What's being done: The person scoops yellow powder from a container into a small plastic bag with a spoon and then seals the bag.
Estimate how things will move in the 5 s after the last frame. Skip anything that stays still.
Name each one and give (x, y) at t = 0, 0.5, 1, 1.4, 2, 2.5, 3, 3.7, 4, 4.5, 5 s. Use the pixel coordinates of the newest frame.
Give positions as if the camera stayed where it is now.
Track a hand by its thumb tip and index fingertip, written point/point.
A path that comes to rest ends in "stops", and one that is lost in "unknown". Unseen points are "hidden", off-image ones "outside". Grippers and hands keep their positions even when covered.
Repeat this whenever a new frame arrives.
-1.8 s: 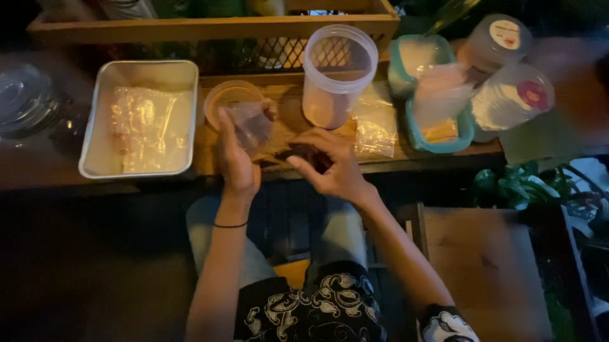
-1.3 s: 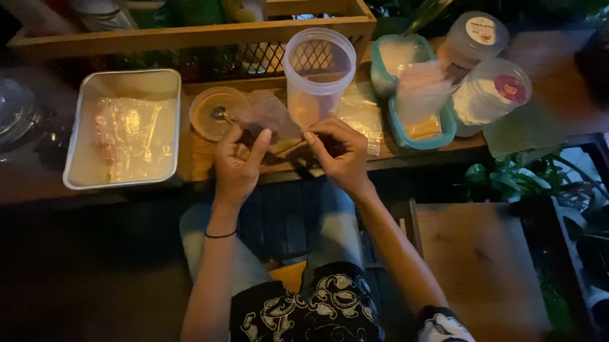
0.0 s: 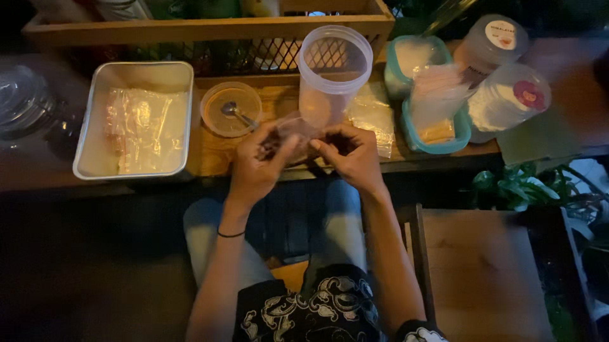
small zip bag filled with yellow powder: (297, 141) (299, 151) (306, 159) (301, 161) (313, 150) (310, 149) (312, 157) (316, 157) (346, 165) (459, 119) (449, 119)
left hand: (298, 138)/(296, 127) (295, 136)/(293, 131) (303, 144)/(303, 140) (294, 138)/(296, 135) (322, 161)/(313, 132) (300, 145)/(310, 141) (304, 141)/(307, 139) (330, 152)/(323, 145) (349, 170)/(341, 164) (447, 149)/(449, 135) (437, 131)/(435, 114)
right hand: (310, 141)/(315, 136) (301, 147)/(303, 141) (307, 143)/(308, 141) (315, 136)/(316, 139) (319, 136)/(321, 132) (325, 134)/(317, 128) (314, 141)/(313, 140) (327, 137)/(320, 136) (370, 157)/(366, 150) (513, 124)/(507, 111) (491, 129)/(485, 119)

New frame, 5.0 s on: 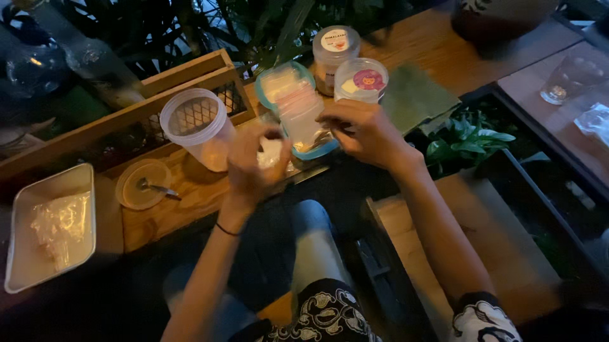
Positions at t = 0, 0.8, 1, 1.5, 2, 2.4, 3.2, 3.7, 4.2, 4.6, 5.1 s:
small clear zip bag: hidden hidden hidden (263, 148) (246, 157) (207, 187) (182, 190) (187, 199) (197, 215) (201, 207) (200, 204)
left hand: (291, 143)/(280, 131) (273, 162)/(275, 145) (268, 167)/(266, 144) (272, 171)/(272, 161) (230, 172)/(234, 163) (197, 211)/(185, 201) (187, 197)/(183, 194) (182, 206)/(181, 199) (185, 204)/(185, 198) (187, 202)/(184, 190) (210, 220)/(192, 179)
right hand: (328, 125)/(317, 120) (309, 156)/(304, 150) (278, 191)/(269, 180) (284, 175)/(277, 162) (251, 185)/(258, 160) (212, 189)/(213, 184) (190, 196)/(191, 189) (205, 192)/(203, 195) (197, 207)/(202, 205) (212, 195)/(204, 190) (210, 200)/(208, 188)

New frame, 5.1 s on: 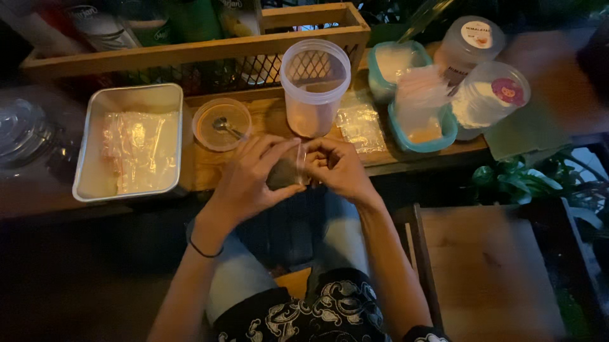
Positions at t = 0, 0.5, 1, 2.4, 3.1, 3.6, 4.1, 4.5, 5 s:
small clear zip bag: (288, 168) (275, 177) (235, 173) (279, 141) (277, 141) (273, 137) stops
small metal spoon: (229, 129) (229, 129) (235, 133) hidden hidden hidden hidden hidden (322, 60)
left hand: (300, 188)/(300, 142) (295, 195)/(286, 156) (265, 182)/(233, 151) (300, 159)/(284, 121) (299, 157)/(283, 121) (296, 154)/(279, 117) (295, 147)/(277, 113) stops
right hand: (299, 166)/(300, 153) (288, 163)/(288, 166) (253, 141)/(254, 130) (314, 64)/(320, 78) (316, 76)/(330, 84) (313, 80)/(319, 93) (316, 83)/(300, 79) (309, 82)/(318, 90) (319, 36)/(316, 41)

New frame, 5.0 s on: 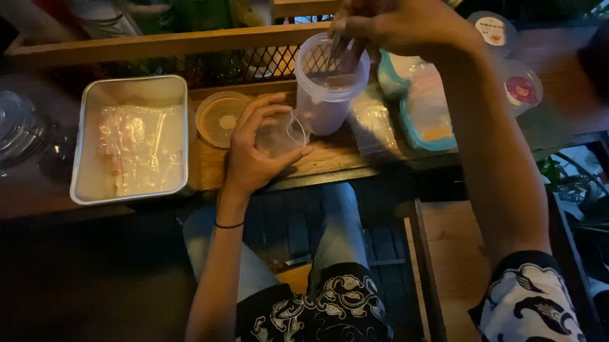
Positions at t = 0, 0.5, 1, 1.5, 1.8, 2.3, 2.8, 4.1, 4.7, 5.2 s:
small clear zip bag: (282, 135) (288, 141) (291, 149) (292, 150) (289, 148) (285, 142) (278, 137) (281, 135) (284, 138) (286, 139)
small metal spoon: (336, 52) (353, 63) (342, 126) (322, 135) (309, 142) (347, 103) hidden hidden (327, 61) hidden
left hand: (309, 149)/(290, 109) (313, 158)/(290, 116) (317, 166)/(297, 122) (320, 170)/(300, 125) (313, 165)/(296, 123) (313, 155)/(287, 115) (308, 144)/(279, 115) (308, 146)/(281, 115) (311, 151)/(287, 115) (313, 154)/(290, 116)
right hand: (341, 27)/(335, 32) (387, 19)/(384, 33) (374, 102)/(368, 108) (339, 129)/(335, 121) (326, 147)/(318, 135) (388, 109)/(382, 99) (324, 64)/(334, 85) (316, 49)/(315, 57) (333, 34)/(325, 33) (320, 71)/(337, 79)

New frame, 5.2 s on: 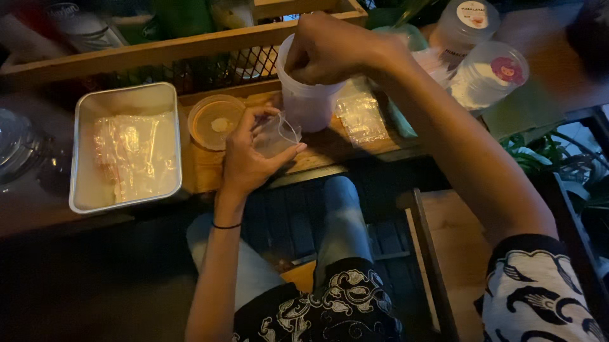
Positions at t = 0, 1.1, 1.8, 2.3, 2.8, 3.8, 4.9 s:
small metal spoon: hidden (319, 52) (311, 110) (300, 130) (294, 143) hidden hidden
right hand: (304, 68)/(321, 73) (341, 10)/(335, 21) (344, 79)/(333, 82) (313, 121)/(305, 112) (310, 148)/(301, 143) (305, 64)/(304, 62) (295, 76)/(293, 82)

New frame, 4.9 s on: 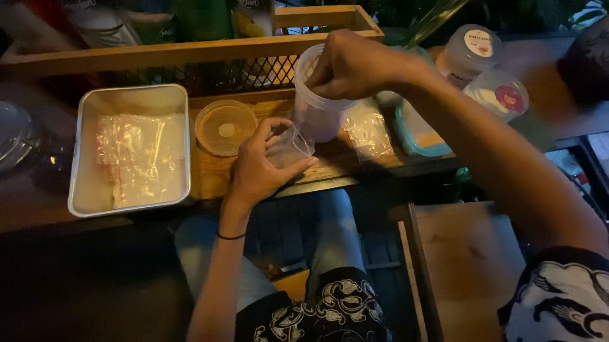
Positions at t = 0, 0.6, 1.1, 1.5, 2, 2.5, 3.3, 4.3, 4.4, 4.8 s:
small metal spoon: hidden hidden (341, 70) (361, 69) (345, 127) (324, 148) (325, 152) (359, 74) hidden hidden
right hand: (311, 89)/(308, 94) (322, 70)/(318, 67) (357, 27)/(352, 43) (392, 34)/(382, 44) (375, 100)/(370, 102) (330, 148)/(331, 137) (342, 162)/(337, 157) (370, 61)/(361, 56) (333, 66)/(341, 85) (314, 82)/(339, 98)

